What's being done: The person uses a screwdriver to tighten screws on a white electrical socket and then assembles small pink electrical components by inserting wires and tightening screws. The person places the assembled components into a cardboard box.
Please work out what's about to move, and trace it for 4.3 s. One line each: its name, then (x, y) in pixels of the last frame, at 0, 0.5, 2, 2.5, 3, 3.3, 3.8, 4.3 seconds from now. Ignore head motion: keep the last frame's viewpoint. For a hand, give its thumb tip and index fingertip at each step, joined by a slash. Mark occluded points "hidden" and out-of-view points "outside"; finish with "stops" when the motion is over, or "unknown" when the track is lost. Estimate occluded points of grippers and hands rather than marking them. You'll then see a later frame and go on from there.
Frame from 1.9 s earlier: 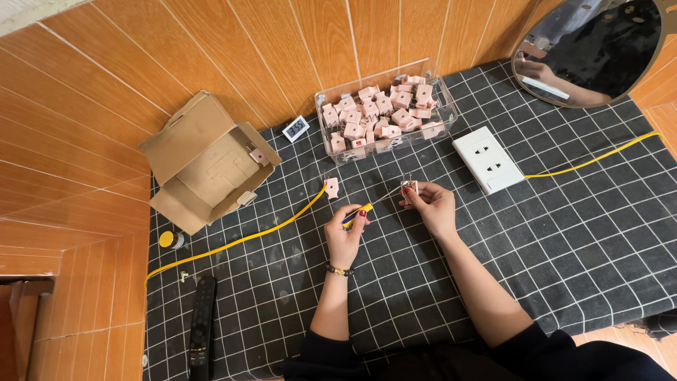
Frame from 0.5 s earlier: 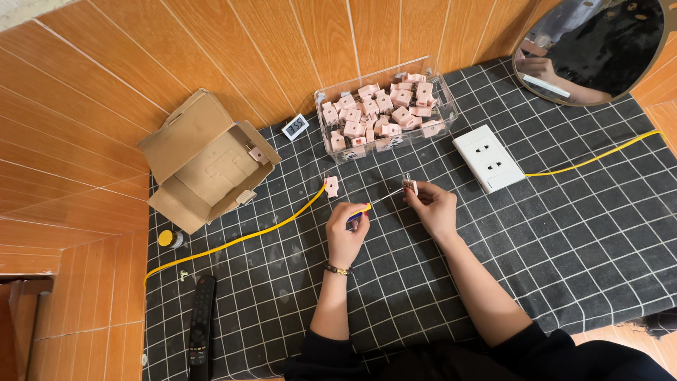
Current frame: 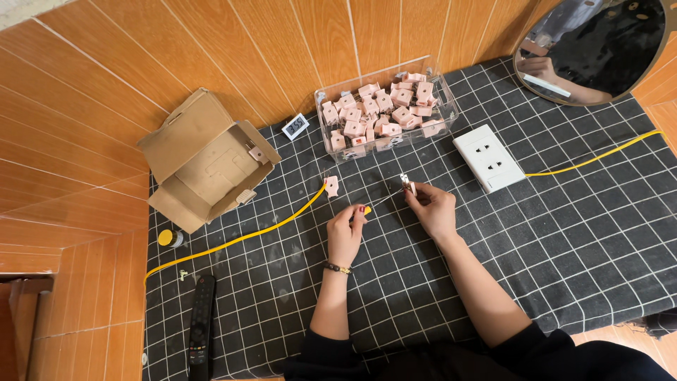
yellow and blue screwdriver: (367, 210) (367, 209) (371, 211) (369, 207) (352, 209) (348, 213) stops
pink plug cover: (331, 185) (331, 185) (331, 185) (331, 185) (332, 183) (335, 190) (337, 197) (336, 202)
left hand: (361, 209)/(365, 207) (363, 208)/(367, 205) (364, 210)/(367, 204) (362, 209)/(365, 202) (355, 207)/(339, 190) (353, 205)/(342, 194) (357, 207)/(346, 194) (345, 208)/(344, 200)

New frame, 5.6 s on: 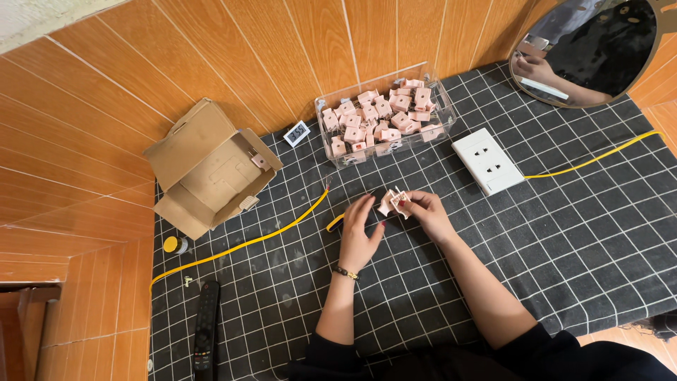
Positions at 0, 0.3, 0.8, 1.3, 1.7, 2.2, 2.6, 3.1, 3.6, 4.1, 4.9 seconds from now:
pink plug body with metal prongs: (401, 203) (395, 211) (395, 211) (399, 207) (403, 200) (392, 204) (389, 205) (386, 211) (398, 198) (423, 181) (400, 189)
pink plug cover: (385, 205) (385, 217) (387, 219) (386, 216) (381, 213) (380, 210) (381, 211) (383, 212) (398, 196) (424, 179) (399, 190)
left hand: (380, 222)/(374, 196) (392, 232)/(382, 199) (392, 232)/(383, 205) (388, 229)/(377, 203) (387, 225)/(371, 203) (385, 224)/(366, 201) (386, 224)/(369, 201) (389, 225)/(374, 202) (388, 221)/(376, 201) (392, 198)/(392, 187) (360, 209)/(359, 211)
right hand: (399, 201)/(396, 203) (394, 210)/(391, 214) (395, 210)/(391, 214) (396, 206)/(389, 207) (401, 198)/(394, 200) (393, 200)/(384, 200) (394, 200)/(382, 198) (388, 207)/(377, 203) (396, 202)/(392, 194) (421, 182)/(417, 176) (394, 198)/(397, 182)

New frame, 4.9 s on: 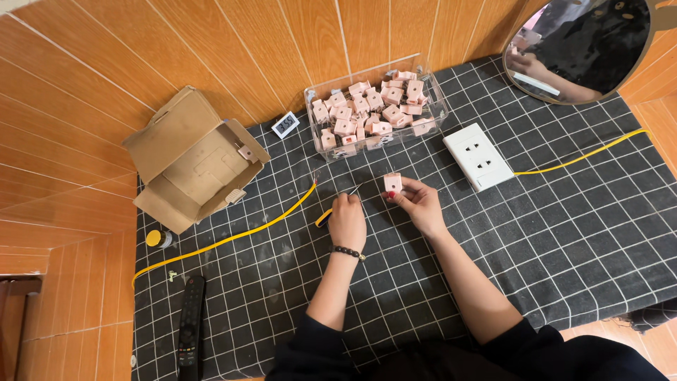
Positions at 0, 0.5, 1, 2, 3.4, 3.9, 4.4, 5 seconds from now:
yellow and blue screwdriver: (327, 215) (327, 215) (327, 215) (327, 215) (327, 215) (327, 215) (335, 208) (357, 204)
pink plug body with metal prongs: (394, 183) (380, 192) (376, 201) (365, 199) (385, 213) (373, 205) (406, 177) (419, 170)
pink plug cover: (392, 184) (381, 193) (376, 201) (365, 198) (382, 215) (371, 205) (405, 178) (418, 171)
left hand: (352, 203)/(352, 204) (377, 203)/(378, 201) (375, 202)/(373, 201) (370, 198)/(364, 191) (388, 217)/(388, 202) (373, 206)/(371, 191) (338, 214)/(335, 192) (363, 206)/(360, 195)
right hand: (387, 193)/(390, 176) (376, 203)/(379, 185) (371, 212)/(372, 193) (420, 199)/(421, 190) (387, 209)/(381, 209) (382, 213)/(373, 203) (412, 185)/(404, 179) (418, 177)/(416, 172)

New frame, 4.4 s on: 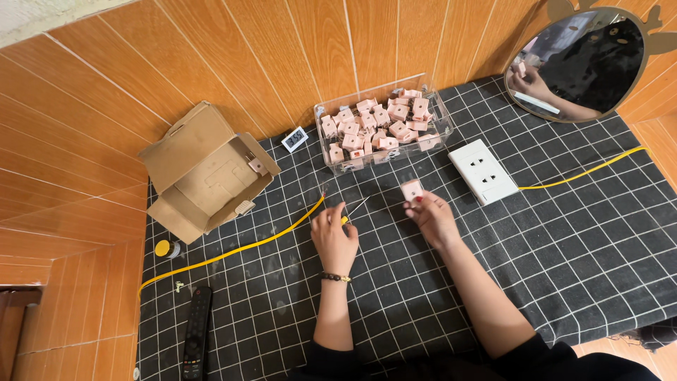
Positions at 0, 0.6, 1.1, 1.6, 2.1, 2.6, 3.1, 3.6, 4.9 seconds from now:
yellow and blue screwdriver: (345, 219) (368, 215) (378, 222) stops
pink plug body with metal prongs: (413, 190) (425, 184) (421, 186) (418, 189) stops
pink plug cover: (411, 192) (424, 185) (419, 187) (415, 190) stops
left hand: (346, 226)/(343, 204) (371, 218)/(368, 207) (382, 227)/(380, 217) (382, 226)/(380, 218) (372, 216)/(374, 214) (369, 216)/(370, 207) (379, 217)/(372, 201) (364, 216)/(361, 201) (370, 216)/(369, 203)
right hand: (418, 199)/(410, 193) (424, 190)/(422, 186) stops

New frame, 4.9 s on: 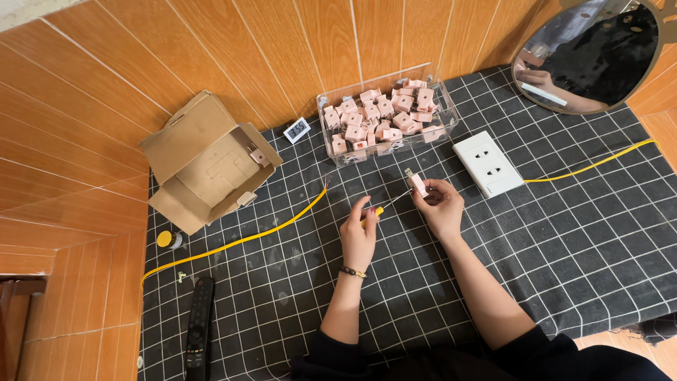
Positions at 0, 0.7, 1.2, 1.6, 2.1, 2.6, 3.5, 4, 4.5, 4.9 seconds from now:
pink plug body with metal prongs: (419, 185) (418, 186) (419, 185) (420, 186) (421, 186) (441, 179) (242, 167) (249, 167) stops
pink plug cover: (416, 186) (416, 187) (417, 186) (418, 187) (419, 187) (437, 179) (242, 167) (249, 167) stops
left hand: (372, 210)/(370, 197) (368, 209)/(365, 196) (375, 213)/(378, 199) (374, 211)/(372, 196) (379, 215)/(390, 210) (376, 214)/(380, 206) (241, 172)/(234, 169) (245, 174)/(223, 157) (333, 142)/(342, 134) (341, 138)/(340, 122)
right hand: (413, 192)/(422, 185) (413, 193)/(422, 184) (415, 192)/(423, 185) (415, 192)/(424, 185) (416, 192)/(424, 185) (433, 184)/(445, 178) (387, 219)/(384, 208) (389, 216)/(386, 210) (394, 210)/(390, 205) (395, 208)/(391, 203)

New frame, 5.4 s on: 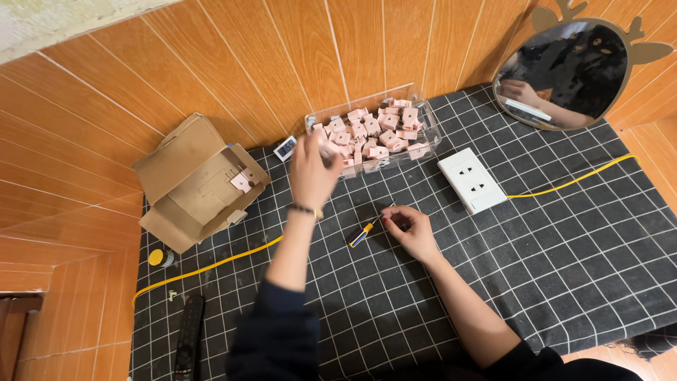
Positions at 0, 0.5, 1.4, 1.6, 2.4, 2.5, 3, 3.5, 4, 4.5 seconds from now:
yellow and blue screwdriver: (367, 229) (360, 226) (347, 222) (352, 217) (366, 225) (366, 224) (367, 227) (361, 227) stops
pink two-prong plug: (329, 155) (382, 217) (408, 197) (414, 197) (409, 200) (407, 201) stops
left hand: (336, 157)/(320, 131) (373, 222)/(372, 216) (345, 232)/(348, 218) (345, 222)/(350, 211) (366, 229)/(366, 222) (365, 230)/(366, 222) (359, 227)/(368, 222) (351, 221)/(362, 224) (360, 228)/(358, 210) (359, 229)/(360, 212)
right hand: (384, 221)/(382, 211) (374, 226)/(373, 219) (419, 194)/(397, 188) (427, 191)/(401, 189) (418, 193)/(398, 195) (417, 194)/(401, 199) (409, 197)/(403, 193) stops

